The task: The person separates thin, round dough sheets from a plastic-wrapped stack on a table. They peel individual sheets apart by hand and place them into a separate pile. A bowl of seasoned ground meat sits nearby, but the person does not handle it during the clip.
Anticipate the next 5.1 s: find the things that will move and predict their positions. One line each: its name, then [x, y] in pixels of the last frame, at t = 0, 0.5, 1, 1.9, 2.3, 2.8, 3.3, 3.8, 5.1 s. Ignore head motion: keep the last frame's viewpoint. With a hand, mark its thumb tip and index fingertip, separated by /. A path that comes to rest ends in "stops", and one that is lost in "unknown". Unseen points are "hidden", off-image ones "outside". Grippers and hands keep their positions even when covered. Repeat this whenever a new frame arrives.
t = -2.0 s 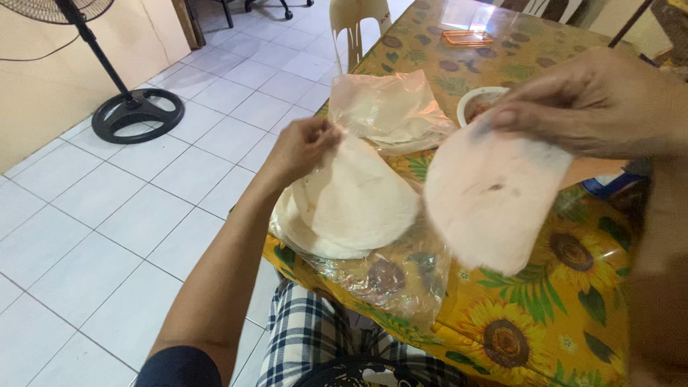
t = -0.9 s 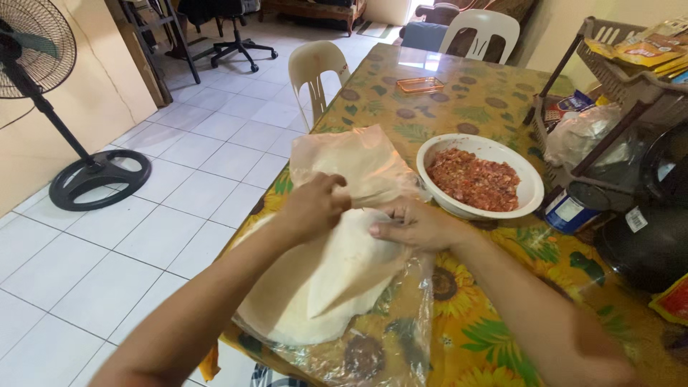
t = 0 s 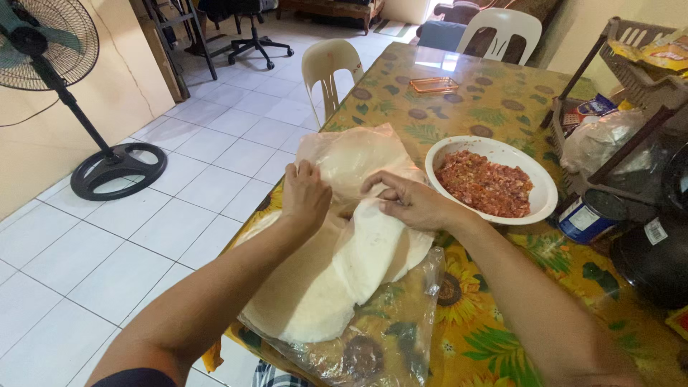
single thin round dough sheet: [378, 247] [356, 217] [358, 177] hidden hidden hidden hidden hidden hidden
stack of round dough sheets: [301, 288] [301, 288] [301, 288] [301, 288] [301, 288] [301, 288] [301, 288] [270, 344] [248, 343]
translucent pinkish plastic bag: [357, 161] [362, 155] [359, 158] [351, 164] [391, 184] [346, 175] [360, 182] [349, 194] [349, 194]
left hand: [315, 199]/[309, 199] [318, 199]/[335, 150] [314, 201]/[332, 144] [374, 189]/[375, 187] [341, 201]/[347, 187] [389, 214]/[381, 206] [336, 191]/[332, 199] [293, 263]/[266, 238] [248, 231]/[265, 220]
right hand: [383, 210]/[366, 200] [364, 185]/[339, 173] [361, 179]/[370, 163] [367, 300]/[345, 287] [360, 282]/[346, 267] [351, 146]/[340, 148] [368, 199]/[381, 198] [306, 257]/[287, 227] [369, 282]/[346, 252]

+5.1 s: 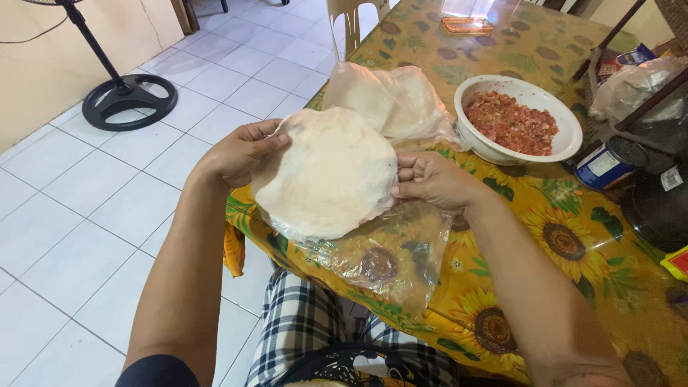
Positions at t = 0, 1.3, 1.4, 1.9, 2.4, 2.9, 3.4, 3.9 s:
stack of round dough sheets: [326, 174] [325, 167] [329, 175] [344, 196] [351, 196] [330, 131] [313, 192] [306, 190]
left hand: [286, 137]/[300, 131] [272, 131]/[303, 128] [281, 133]/[305, 133] [351, 178]/[354, 166] [348, 172]/[357, 165] [332, 205]/[345, 193] [340, 263]/[338, 240] [345, 232]/[347, 225]
right hand: [393, 191]/[372, 166] [395, 173]/[376, 153] [390, 176]/[371, 157] [397, 180]/[380, 166] [410, 203]/[397, 175] [418, 174]/[381, 174] [369, 222]/[364, 207] [366, 225]/[368, 206]

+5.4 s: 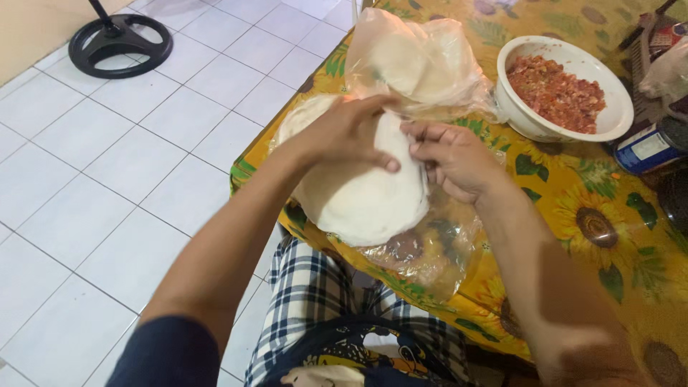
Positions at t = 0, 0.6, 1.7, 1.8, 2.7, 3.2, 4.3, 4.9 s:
stack of round dough sheets: [368, 183] [358, 151] [363, 161] [362, 161] [376, 175] [360, 178] [345, 182] [348, 180]
left hand: [392, 166]/[394, 103] [361, 90]/[355, 99] [329, 103]/[338, 110] [327, 106]/[336, 111] [376, 129]/[385, 130] [384, 153]/[375, 149] [385, 192]/[384, 193] [386, 191]/[386, 195]
right hand: [413, 147]/[400, 131] [400, 195]/[392, 169] [431, 183]/[419, 170] [433, 186]/[419, 170] [443, 156]/[433, 149] [415, 152]/[409, 155] [398, 183]/[394, 170] [402, 186]/[402, 168]

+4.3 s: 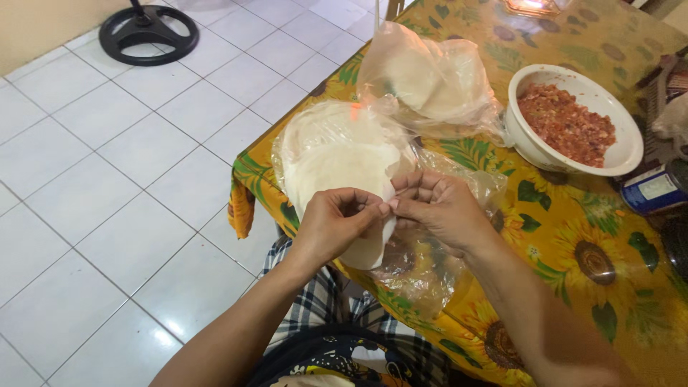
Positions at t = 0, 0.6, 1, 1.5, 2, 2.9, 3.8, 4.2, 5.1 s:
stack of round dough sheets: [344, 193] [347, 192] [346, 191] [342, 194] [342, 196] [345, 198] [349, 204] [350, 204] [358, 221]
left hand: [382, 209]/[381, 209] [384, 208]/[383, 212] [385, 207]/[387, 209] [381, 208]/[375, 211] [387, 213]/[380, 217] [389, 212]/[384, 213] [397, 215]/[393, 212] [396, 212]/[390, 211] [402, 236]/[414, 231]
right hand: [397, 202]/[395, 188] [401, 204]/[403, 187] [402, 203]/[405, 179] [398, 208]/[405, 184] [399, 214]/[405, 186] [399, 215]/[400, 197] [408, 226]/[412, 192] [408, 224]/[415, 191] [417, 219]/[421, 183]

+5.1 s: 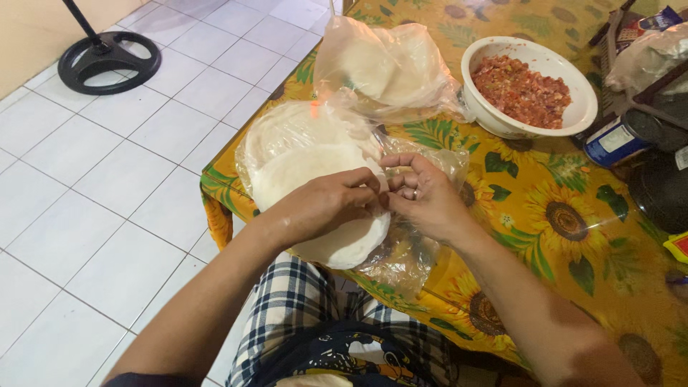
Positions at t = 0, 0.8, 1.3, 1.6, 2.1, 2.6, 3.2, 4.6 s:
left hand: [367, 217]/[378, 211] [365, 206]/[387, 206] [368, 211]/[381, 201] [373, 214]/[378, 208] [376, 214]/[378, 201] [382, 208]/[384, 202] [373, 203]/[369, 190] [393, 177]/[395, 174]
right hand: [383, 199]/[382, 164] [390, 195]/[390, 166] [394, 191]/[392, 159] [391, 199]/[392, 165] [393, 189]/[394, 154] [395, 184]/[395, 153] [389, 177]/[393, 147] [58, 287]/[64, 274]

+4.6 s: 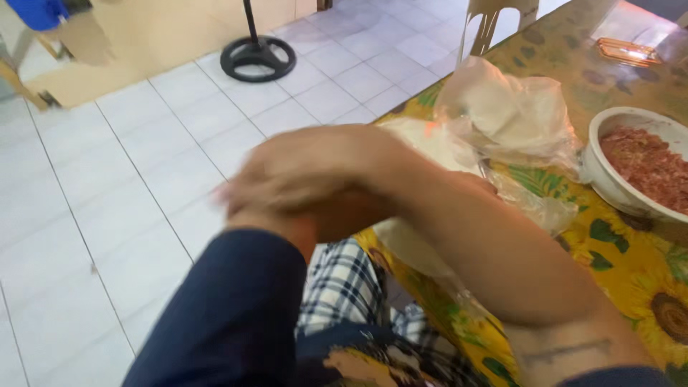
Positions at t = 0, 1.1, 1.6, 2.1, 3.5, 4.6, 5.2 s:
stack of round dough sheets: [409, 236] [431, 231] [427, 236] [423, 232] [445, 202] [438, 200] [437, 204]
left hand: [480, 214]/[482, 211] [467, 218]/[460, 208] [468, 219]/[461, 212] [469, 216]/[459, 207] [414, 169]/[419, 169] [411, 169]/[404, 142] [409, 165]/[410, 151]
right hand: [240, 205]/[233, 201] [476, 200]/[472, 204] [470, 205]/[469, 212] [473, 200]/[474, 208] [452, 161]/[454, 148] [416, 162]/[423, 156] [427, 161]/[427, 162]

